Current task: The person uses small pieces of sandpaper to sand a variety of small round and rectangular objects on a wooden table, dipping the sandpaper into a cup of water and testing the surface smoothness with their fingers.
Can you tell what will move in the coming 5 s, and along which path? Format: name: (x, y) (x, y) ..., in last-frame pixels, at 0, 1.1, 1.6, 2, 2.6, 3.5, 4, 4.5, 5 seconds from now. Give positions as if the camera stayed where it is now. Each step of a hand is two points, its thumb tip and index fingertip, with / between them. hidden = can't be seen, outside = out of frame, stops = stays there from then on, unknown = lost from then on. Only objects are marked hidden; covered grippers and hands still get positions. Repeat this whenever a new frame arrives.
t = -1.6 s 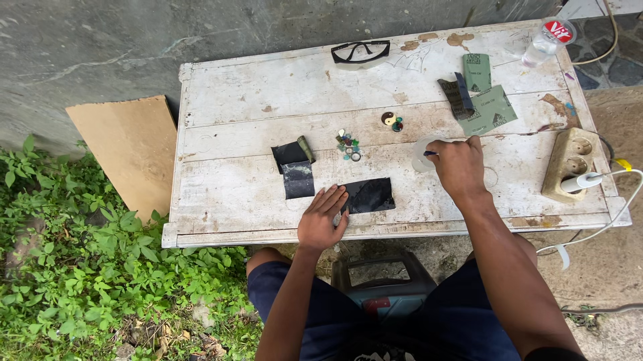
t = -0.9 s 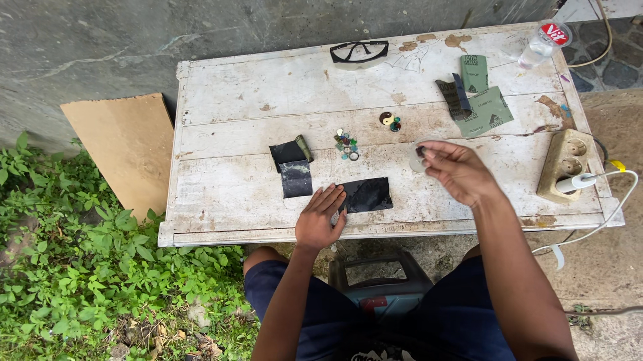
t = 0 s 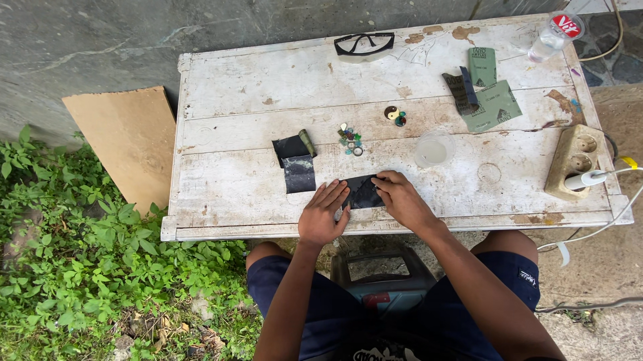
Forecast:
small dark flat stone piece: (380, 180) (381, 188) (378, 191) (380, 195) (378, 199) (388, 185) (376, 200) (390, 184) (376, 200)
right hand: (378, 191)/(371, 181) (375, 190)/(378, 173) (372, 191)/(372, 178) (369, 198)/(372, 186) (370, 202)/(372, 189) (380, 184)/(384, 174) (370, 201)/(370, 190) (381, 185)/(386, 175) (367, 203)/(369, 192)

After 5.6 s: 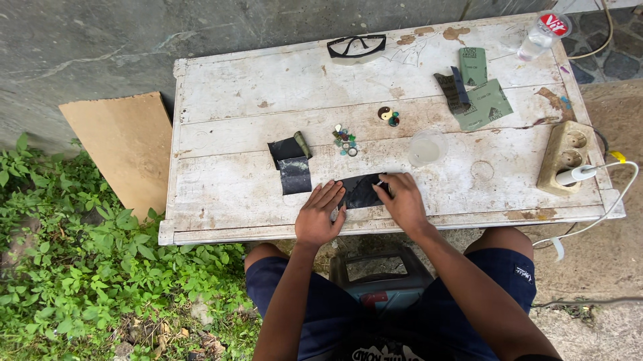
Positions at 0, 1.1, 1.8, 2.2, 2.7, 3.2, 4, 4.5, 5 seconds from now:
small dark flat stone piece: (384, 186) (379, 189) (382, 185) (377, 191) (375, 199) (385, 186) (378, 191) (372, 199) (384, 185)
right hand: (374, 188)/(378, 178) (368, 191)/(372, 181) (371, 187)/(375, 178) (368, 194)/(370, 184) (365, 203)/(367, 192) (377, 185)/(380, 176) (368, 194)/(371, 184) (363, 202)/(365, 191) (374, 187)/(379, 178)

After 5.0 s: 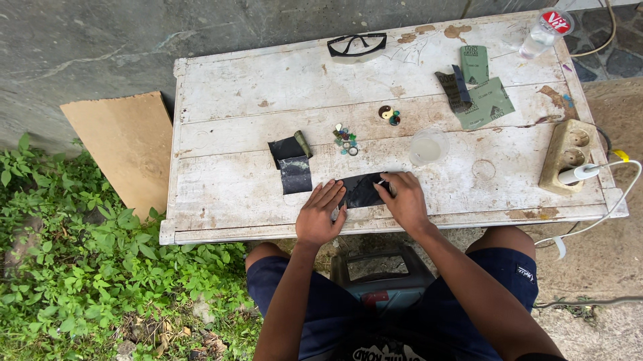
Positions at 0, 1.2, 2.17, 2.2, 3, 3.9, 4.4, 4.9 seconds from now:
small dark flat stone piece: (385, 185) (384, 182) (384, 185) (382, 187) (383, 187) (375, 199) (386, 186) (370, 202)
right hand: (375, 186)/(380, 177) (377, 184)/(378, 174) (375, 189)/(376, 178) (375, 189)/(375, 179) (375, 189)/(375, 178) (367, 203)/(367, 192) (381, 188)/(384, 177) (365, 204)/(364, 194)

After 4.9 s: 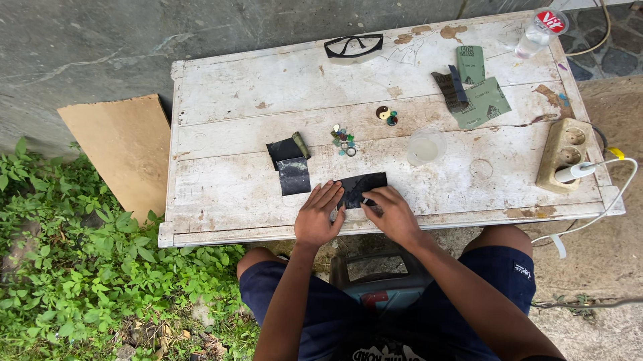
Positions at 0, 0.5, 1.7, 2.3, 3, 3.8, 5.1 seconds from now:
small dark flat stone piece: (369, 203) (379, 189) (379, 189) (381, 183) (382, 182) (370, 201) (374, 196)
right hand: (364, 204)/(363, 194) (372, 193)/(374, 182) (372, 192)/(372, 181) (372, 186)/(373, 178) (376, 182)/(376, 171) (363, 201)/(364, 190) (367, 199)/(367, 189)

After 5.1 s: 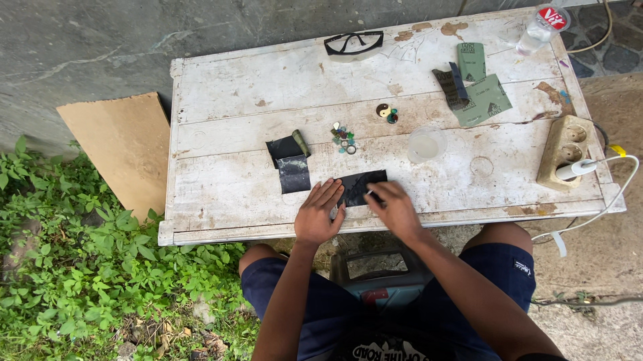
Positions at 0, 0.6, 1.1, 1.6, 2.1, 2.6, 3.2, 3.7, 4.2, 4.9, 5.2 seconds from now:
small dark flat stone piece: (374, 195) (382, 185) (372, 198) (383, 186) (381, 184) (373, 198) (373, 196) (377, 190) (384, 184) (382, 187) (385, 182)
right hand: (366, 197)/(366, 187) (374, 184)/(377, 174) (365, 201)/(365, 190) (375, 188)/(376, 177) (378, 184)/(375, 176) (366, 201)/(364, 190) (364, 201)/(366, 189) (370, 194)/(372, 182) (376, 187)/(378, 177) (375, 191)/(377, 180) (378, 184)/(383, 173)

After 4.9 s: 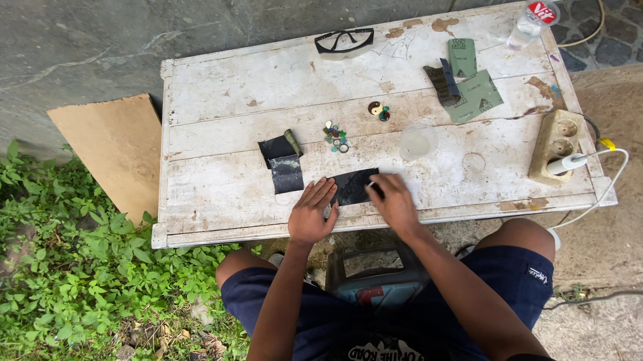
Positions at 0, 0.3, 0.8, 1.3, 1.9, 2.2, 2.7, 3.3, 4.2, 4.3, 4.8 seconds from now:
small dark flat stone piece: (375, 186) (377, 180) (368, 192) (364, 194) (363, 197) (370, 191) (367, 194) (366, 196) (422, 131) (423, 138) (414, 129)
right hand: (367, 189)/(369, 179) (370, 182)/(375, 171) (359, 194)/(360, 183) (360, 198)/(358, 188) (358, 202)/(358, 190) (361, 194)/(363, 183) (360, 197)/(360, 187) (359, 199)/(358, 188) (419, 136)/(422, 131) (422, 141)/(423, 139) (418, 130)/(416, 126)

